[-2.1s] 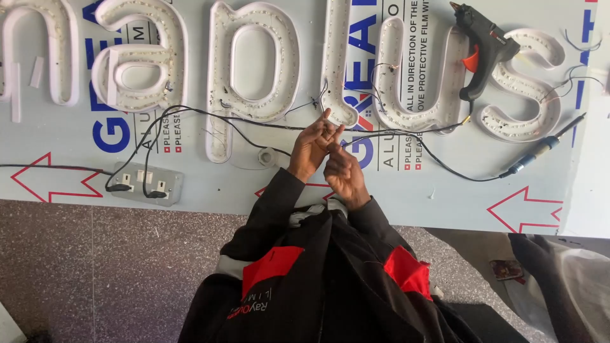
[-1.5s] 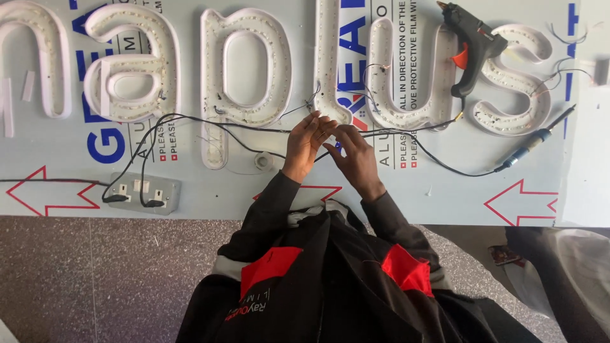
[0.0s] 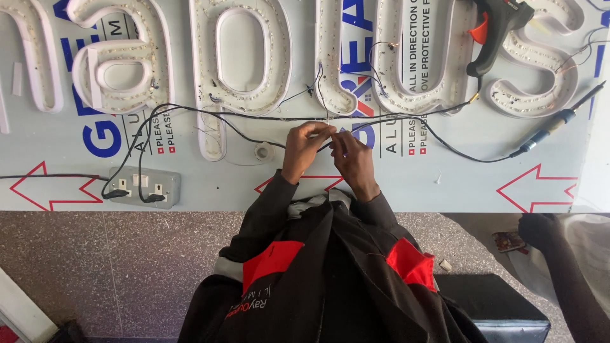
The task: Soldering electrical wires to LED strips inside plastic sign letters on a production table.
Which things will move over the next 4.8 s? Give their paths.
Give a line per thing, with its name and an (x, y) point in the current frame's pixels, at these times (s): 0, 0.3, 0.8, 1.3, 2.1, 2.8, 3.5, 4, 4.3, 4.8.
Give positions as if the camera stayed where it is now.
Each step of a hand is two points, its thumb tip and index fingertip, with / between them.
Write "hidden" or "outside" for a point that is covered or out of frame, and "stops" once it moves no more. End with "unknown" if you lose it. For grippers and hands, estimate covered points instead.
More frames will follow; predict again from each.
thin blue and white lead wires: (323, 103) (319, 100) (315, 99) (319, 97) (321, 87) (317, 86) (319, 91) (321, 87) stops
left hand: (335, 129)/(333, 126) (330, 125)/(325, 106) (323, 118)/(323, 112) (330, 116)/(334, 114) (333, 109)/(334, 95) (312, 97)/(311, 101) (333, 102)/(333, 106) (329, 104)/(332, 91) (316, 98)/(318, 81) (321, 98)/(322, 93)
right hand: (333, 138)/(330, 140) (337, 131)/(329, 140) (357, 153)/(364, 159) (342, 121)/(341, 117) (343, 127)/(344, 132) (351, 133)/(341, 156) (331, 109)/(334, 107) (337, 126)/(341, 128) (343, 157)/(338, 168) (332, 110)/(336, 108)

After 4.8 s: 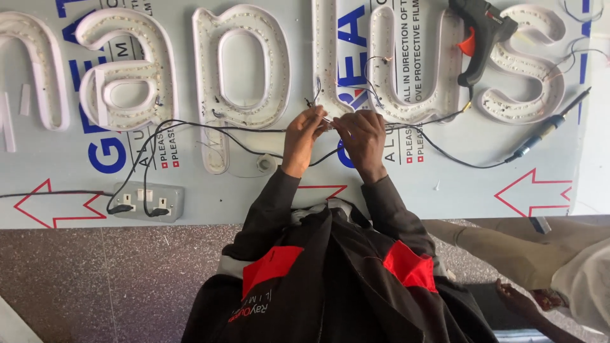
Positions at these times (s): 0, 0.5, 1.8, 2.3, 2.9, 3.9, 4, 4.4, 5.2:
thin blue and white lead wires: (316, 99) (319, 100) (319, 101) (312, 101) hidden (310, 80) (310, 84) (301, 79) (319, 79)
left hand: (320, 110)/(322, 106) (324, 115)/(315, 100) (327, 113)/(327, 108) (294, 109)/(296, 109) (305, 137)/(305, 138) (296, 90)/(299, 82) (298, 86)/(300, 82) (291, 77)/(298, 73) (315, 81)/(315, 82)
right hand: (331, 121)/(335, 119) (326, 126)/(322, 138) (338, 127)/(331, 132) (335, 133)/(328, 144) (301, 129)/(307, 134) (303, 102)/(302, 99) (303, 98)/(304, 91) (290, 101)/(287, 99) (313, 95)/(318, 94)

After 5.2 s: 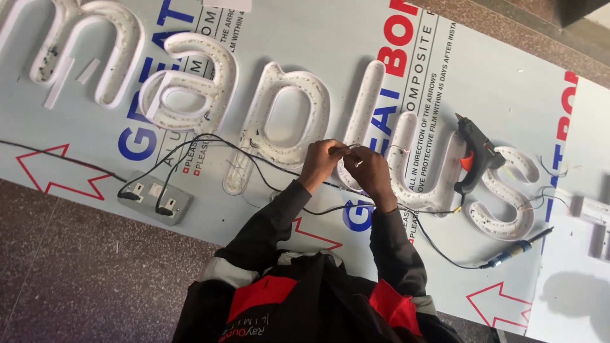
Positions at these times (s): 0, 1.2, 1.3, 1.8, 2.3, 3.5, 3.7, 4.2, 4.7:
left hand: (350, 148)/(348, 149) (347, 147)/(344, 147) (347, 147)/(344, 147) (347, 146)/(344, 145) (349, 147)/(345, 149) (351, 150)/(347, 151) (348, 154)/(345, 154) (351, 161)/(343, 164) (348, 158)/(347, 157)

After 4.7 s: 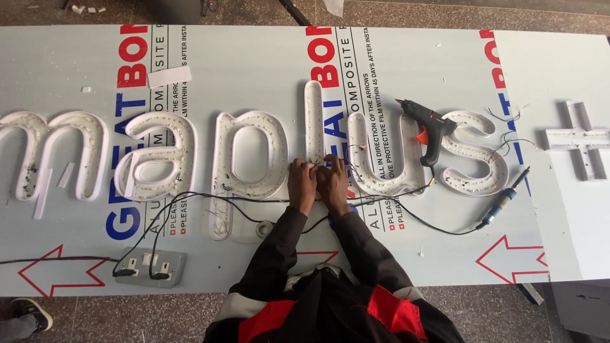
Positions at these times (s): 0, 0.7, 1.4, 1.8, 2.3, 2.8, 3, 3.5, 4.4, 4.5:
thin blue and white lead wires: (352, 167) (352, 167) (352, 167) (352, 167) (352, 167) (358, 158) (361, 154) (369, 195) (398, 198) (397, 200)
left hand: (314, 168)/(313, 168) (315, 173)/(315, 173) (316, 164)/(310, 169) (319, 165)/(313, 170) (317, 160)/(314, 165) (321, 169)/(316, 162) (353, 170)/(365, 164) (365, 197)/(362, 198) (399, 195)/(392, 199) (394, 197)/(391, 198)
right hand: (315, 171)/(316, 170) (312, 163)/(314, 160) (317, 173)/(316, 158) (319, 162)/(325, 154) (316, 167)/(325, 155) (374, 238)/(372, 242) (408, 229)/(407, 227) (411, 217)/(410, 217) (406, 214)/(399, 213) (406, 213)/(399, 210)

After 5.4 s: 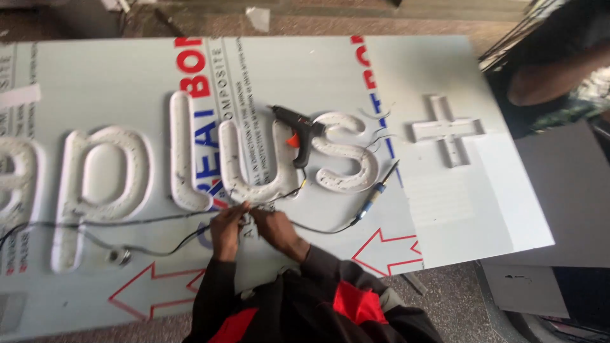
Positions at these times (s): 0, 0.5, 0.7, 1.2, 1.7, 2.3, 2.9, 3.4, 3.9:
thin blue and white lead wires: (249, 208) (237, 204) (242, 207) (243, 200) (234, 203) (226, 196) (221, 195) (236, 192) (231, 184)
left hand: (246, 203)/(245, 208) (240, 203)/(242, 208) (243, 204)/(245, 211) (245, 195)/(242, 204) (233, 197)/(239, 205) (231, 191)/(217, 201) (227, 194)/(215, 192) (235, 192)/(230, 191) (226, 186)/(227, 189)
right hand: (255, 219)/(252, 216) (255, 212)/(240, 218) (251, 215)/(245, 214) (250, 205)/(248, 208) (245, 209)/(236, 212) (245, 213)/(246, 216) (229, 216)/(226, 223) (243, 188)/(240, 190) (240, 183)/(240, 186)

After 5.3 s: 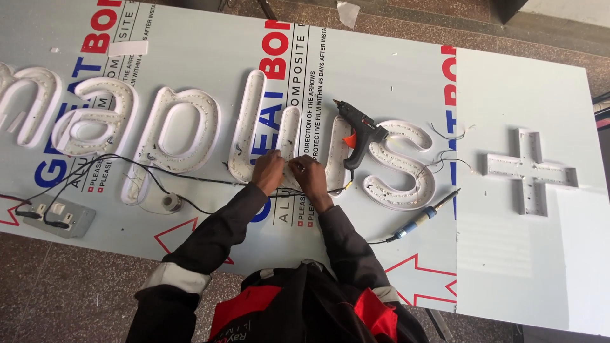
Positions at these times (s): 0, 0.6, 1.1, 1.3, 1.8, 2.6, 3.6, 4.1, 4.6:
left hand: (282, 170)/(279, 168) (279, 177)/(284, 143) (277, 170)/(275, 154) (280, 167)/(280, 167) (282, 174)/(282, 158) (284, 170)/(286, 158) (283, 163)/(282, 159) (252, 184)/(245, 172) (157, 194)/(158, 190)
right hand: (289, 163)/(289, 162) (284, 165)/(283, 163) (278, 168)/(282, 169) (278, 169)/(280, 168) (290, 174)/(285, 169) (285, 181)/(283, 164) (383, 231)/(375, 226) (248, 230)/(244, 228) (235, 227)/(237, 220)

